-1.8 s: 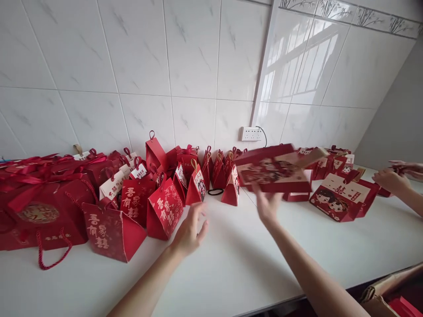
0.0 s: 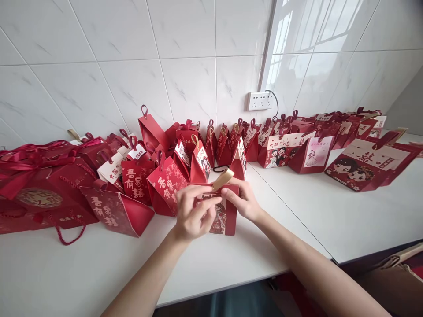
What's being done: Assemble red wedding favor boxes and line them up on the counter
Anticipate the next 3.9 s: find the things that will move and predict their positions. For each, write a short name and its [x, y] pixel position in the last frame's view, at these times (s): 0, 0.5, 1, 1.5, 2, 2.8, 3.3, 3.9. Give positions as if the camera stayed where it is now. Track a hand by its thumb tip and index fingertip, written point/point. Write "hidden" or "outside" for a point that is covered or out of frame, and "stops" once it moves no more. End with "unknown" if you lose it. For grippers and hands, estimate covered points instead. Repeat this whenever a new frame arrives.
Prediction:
red favor box with wedding couple picture and gold ribbon: [219, 213] [214, 216] [213, 218] [212, 219] [216, 217] stops
left hand: [210, 200]/[219, 199] [208, 190]/[204, 189] [213, 193]/[212, 188] [207, 190]/[216, 185] [208, 189]/[216, 179] stops
right hand: [221, 190]/[214, 194] [217, 195]/[228, 179] [216, 194]/[217, 189] [217, 193]/[214, 186] [212, 190]/[213, 183] [221, 190]/[215, 187] stops

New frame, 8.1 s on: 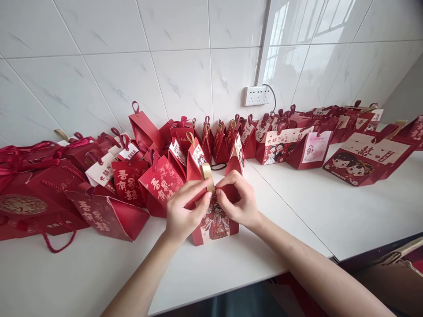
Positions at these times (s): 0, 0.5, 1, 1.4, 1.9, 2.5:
right hand: [219, 189]/[218, 190] [218, 190]/[219, 191] [218, 190]/[218, 191] [219, 190]/[225, 193] [220, 190]/[226, 196] [220, 191]/[225, 197]

